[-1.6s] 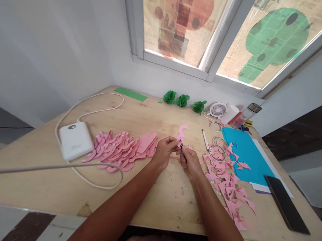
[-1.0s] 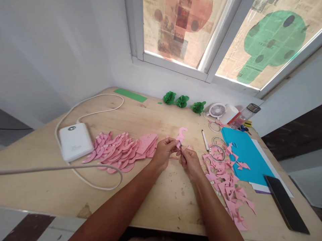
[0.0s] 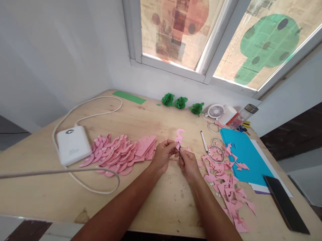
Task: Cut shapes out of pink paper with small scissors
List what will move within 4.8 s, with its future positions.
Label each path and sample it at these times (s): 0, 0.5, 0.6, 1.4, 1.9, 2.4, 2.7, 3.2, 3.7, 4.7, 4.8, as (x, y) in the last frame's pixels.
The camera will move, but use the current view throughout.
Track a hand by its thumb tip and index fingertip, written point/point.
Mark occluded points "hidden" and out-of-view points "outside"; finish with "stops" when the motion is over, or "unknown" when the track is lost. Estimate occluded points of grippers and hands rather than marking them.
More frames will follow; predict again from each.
small thread-snip scissors: (181, 153) (180, 151) (180, 151) (179, 152) (180, 152) (180, 152) (180, 152) (186, 148) (194, 147) stops
left hand: (179, 143)/(176, 147) (179, 144)/(177, 148) (179, 144)/(177, 148) (178, 143)/(176, 145) (179, 143)/(177, 146) (178, 143)/(177, 147) (179, 144)/(178, 147) (178, 144)/(176, 145) (181, 147)/(178, 150) (171, 144)/(173, 141) (173, 148)/(174, 145)
right hand: (182, 148)/(177, 157) (182, 148)/(178, 157) (182, 148)/(178, 157) (181, 149)/(177, 157) (182, 148)/(177, 157) (182, 149)/(177, 156) (181, 149)/(178, 157) (187, 147)/(181, 153) (187, 148)/(187, 151) (191, 149)/(189, 150) (191, 150)/(189, 149)

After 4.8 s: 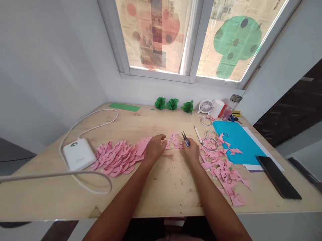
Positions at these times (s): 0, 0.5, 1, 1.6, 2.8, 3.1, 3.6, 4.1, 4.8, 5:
small thread-snip scissors: (186, 139) (191, 136) (198, 139) (203, 150) (189, 153) (190, 155) (189, 156) (193, 158) stops
rectangular pink paper piece: hidden hidden hidden hidden hidden (137, 152) (175, 166) (174, 161) stops
black smartphone: (278, 177) (278, 177) (278, 177) (278, 177) (278, 177) (278, 177) (278, 177) (278, 177) (273, 171) (271, 171)
left hand: (167, 143)/(168, 140) (182, 162)/(181, 152) (199, 184)/(202, 173) (172, 169)/(173, 169) (147, 164)/(151, 158) (142, 157)/(143, 151) (178, 174)/(175, 171) (175, 175)/(177, 173) stops
right hand: (184, 142)/(183, 142) (189, 138)/(187, 141) (195, 145)/(193, 144) (202, 158)/(201, 153) (190, 160)/(191, 157) (195, 160)/(195, 156) (192, 167)/(189, 161) (232, 167)/(230, 160) (267, 174)/(280, 168) (265, 173)/(278, 168)

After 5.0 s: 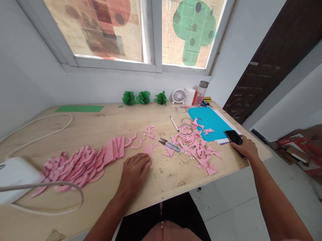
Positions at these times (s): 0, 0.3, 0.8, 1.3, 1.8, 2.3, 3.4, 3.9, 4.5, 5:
black smartphone: (236, 140) (229, 142) (227, 144) stops
left hand: (150, 165)/(152, 162) (150, 165)/(152, 162) (150, 165)/(152, 162) (149, 164)/(151, 160) (147, 165)/(150, 160) (148, 166)/(150, 160) (147, 166)/(149, 161) (145, 164)/(147, 159) (144, 163)/(147, 159) (144, 161)/(144, 156)
right hand: (232, 143)/(240, 136) (225, 145)/(233, 138) (224, 144)/(230, 138) (162, 163)/(160, 154) (197, 149)/(197, 143) (217, 140)/(218, 136) (151, 154)/(151, 151) stops

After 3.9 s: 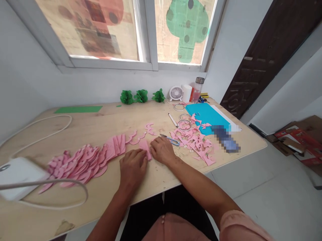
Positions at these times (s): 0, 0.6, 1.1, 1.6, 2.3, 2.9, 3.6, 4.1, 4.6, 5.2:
small thread-snip scissors: (171, 141) (171, 141) (171, 141) (171, 141) (171, 141) (171, 141) (163, 136) (163, 137) (165, 131) (150, 129)
rectangular pink paper piece: (144, 147) (144, 147) (144, 147) (148, 148) (147, 145) (149, 141) (148, 134) (144, 133) (142, 132) (135, 131)
left hand: (146, 158)/(148, 153) (145, 157)/(147, 153) (145, 155)/(145, 150) (147, 151)/(146, 142) (146, 150)/(146, 137) (149, 148)/(141, 132) (147, 131)/(145, 134) (143, 130)/(140, 133) (138, 129)/(137, 132) (132, 128)/(132, 130)
right hand: (151, 149)/(152, 148) (151, 148)/(152, 148) (151, 148)/(152, 147) (151, 148)/(151, 147) (152, 146)/(150, 139) (154, 141)/(154, 130) (164, 135)/(163, 131) (166, 139)/(165, 136) (164, 128)/(165, 126) (143, 133)/(146, 131)

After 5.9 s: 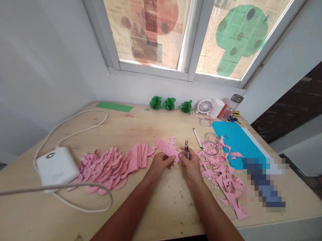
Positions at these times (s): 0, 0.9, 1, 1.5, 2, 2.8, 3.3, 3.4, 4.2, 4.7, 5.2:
small thread-snip scissors: (187, 151) (170, 166) (170, 165) (167, 166) stops
rectangular pink paper piece: (168, 149) (154, 148) stops
left hand: (176, 157)/(174, 161) (167, 149)/(167, 155) (168, 149)/(168, 157) (166, 148)/(167, 161) (167, 148)/(167, 161) (167, 148)/(167, 161) (167, 149)/(166, 158) (166, 149)/(166, 158) (165, 149)/(165, 156) (166, 149)/(165, 158) (165, 149)/(163, 157)
right hand: (180, 154)/(182, 149) (172, 156)/(168, 160) (172, 157)/(168, 161) (170, 158)/(168, 166) (170, 157)/(168, 166) (170, 157)/(168, 166) (170, 157)/(169, 166) (170, 157)/(168, 165) (169, 158)/(167, 163) stops

